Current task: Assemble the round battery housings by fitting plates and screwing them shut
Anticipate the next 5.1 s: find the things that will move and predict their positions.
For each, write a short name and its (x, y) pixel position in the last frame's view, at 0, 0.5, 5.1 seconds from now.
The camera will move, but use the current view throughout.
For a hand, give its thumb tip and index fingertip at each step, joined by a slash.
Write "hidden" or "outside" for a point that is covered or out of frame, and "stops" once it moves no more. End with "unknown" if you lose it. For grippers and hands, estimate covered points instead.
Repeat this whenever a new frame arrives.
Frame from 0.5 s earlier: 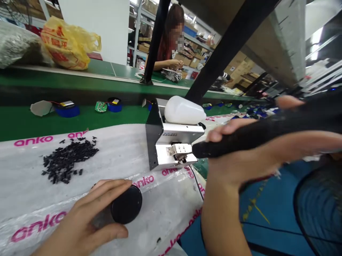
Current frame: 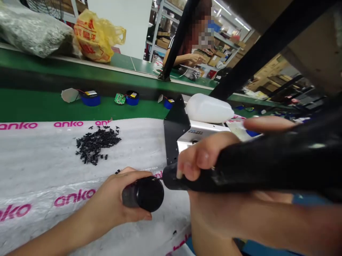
black electric screwdriver: (274, 146) (220, 152) (148, 163)
left hand: (151, 214)/(156, 178) (152, 216)/(156, 177) (103, 164)/(112, 162)

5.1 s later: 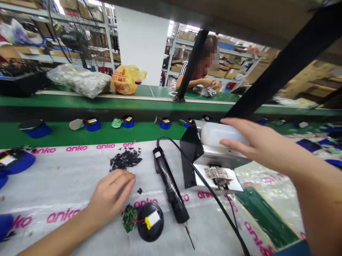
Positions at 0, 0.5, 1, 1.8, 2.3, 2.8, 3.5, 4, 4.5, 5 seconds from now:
white plastic glue bottle: (223, 136) (219, 160) (211, 208) (219, 150) (222, 133) (226, 136) stops
round blue battery housing: (150, 222) (149, 221) (150, 221) (149, 221) (148, 224) (141, 224) (146, 212) (149, 207) (146, 209) (143, 205)
round green and grey circuit plate: (129, 218) (128, 219) (132, 220) (132, 220) (130, 222) (122, 218) (147, 207) (152, 193) (149, 200) (137, 216)
left hand: (131, 181)/(138, 180) (143, 212)/(147, 203) (148, 244)/(156, 206) (147, 244)/(156, 206) (148, 245)/(157, 205) (122, 172)/(127, 168) (138, 201)/(139, 198) (144, 206)/(147, 198) (142, 202)/(144, 194) (138, 200)/(140, 196)

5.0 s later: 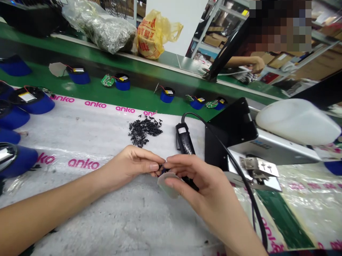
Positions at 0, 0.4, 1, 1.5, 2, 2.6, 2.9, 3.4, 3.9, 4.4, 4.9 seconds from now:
round blue battery housing: (174, 176) (172, 177) (175, 175) (176, 175) (190, 178) (179, 178) (182, 175) (178, 177) (174, 179) stops
round green and grey circuit plate: (170, 185) (165, 186) (171, 188) (176, 195) (182, 195) (168, 190) (180, 186) (192, 181) (189, 188) (177, 178) (178, 176)
left hand: (163, 169)/(166, 165) (162, 172)/(167, 168) (158, 176)/(168, 178) (157, 178)/(177, 188) (158, 190)/(185, 180) (157, 180)/(172, 181) (177, 188)/(180, 177) (176, 172)/(172, 159) (181, 177)/(181, 171) (171, 174)/(182, 164) (178, 175)/(180, 163)
right hand: (166, 180)/(164, 165) (164, 181)/(163, 162) (162, 183)/(158, 157) (167, 188)/(160, 155) (174, 177)/(162, 155) (178, 197)/(176, 194) (180, 200)/(186, 177) (189, 191)/(192, 170) (189, 199)/(190, 175) (184, 188)/(178, 177) (183, 186)/(177, 174)

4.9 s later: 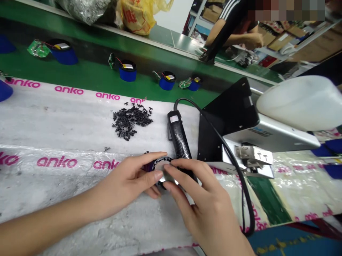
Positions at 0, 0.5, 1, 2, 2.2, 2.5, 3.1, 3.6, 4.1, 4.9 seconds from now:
round blue battery housing: (163, 173) (166, 173) (166, 172) hidden hidden hidden (163, 181) (162, 183) (161, 183) (151, 178)
round green and grey circuit plate: (166, 171) (168, 172) (168, 171) hidden hidden hidden (165, 181) (165, 182) (164, 182) hidden
round black cover: hidden hidden hidden hidden hidden (291, 153) (198, 198) (192, 195) (191, 196) (160, 183)
right hand: (172, 181)/(165, 168) (171, 181)/(170, 165) (172, 177)/(168, 167) (289, 123)/(294, 119) (270, 142)/(270, 136) (284, 153)/(293, 143) (197, 203)/(194, 172) (178, 209)/(191, 174) (177, 211)/(194, 174) (157, 198)/(154, 168)

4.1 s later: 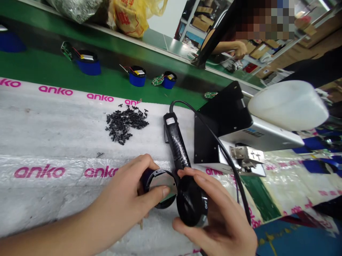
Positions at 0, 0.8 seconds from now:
round blue battery housing: (160, 188) (148, 185)
round black cover: (192, 201) (159, 189)
left hand: (167, 186)/(158, 180) (150, 205)/(167, 176)
right hand: (177, 218)/(194, 178) (156, 206)/(152, 174)

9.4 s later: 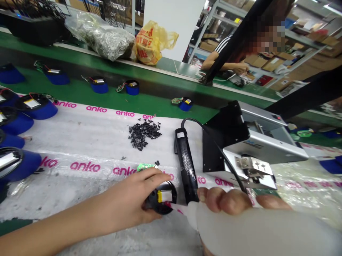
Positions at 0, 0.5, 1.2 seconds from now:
white plastic glue bottle: hidden outside (286, 122)
left hand: (160, 212)/(173, 179) (140, 158)/(149, 152) (127, 157)/(126, 167)

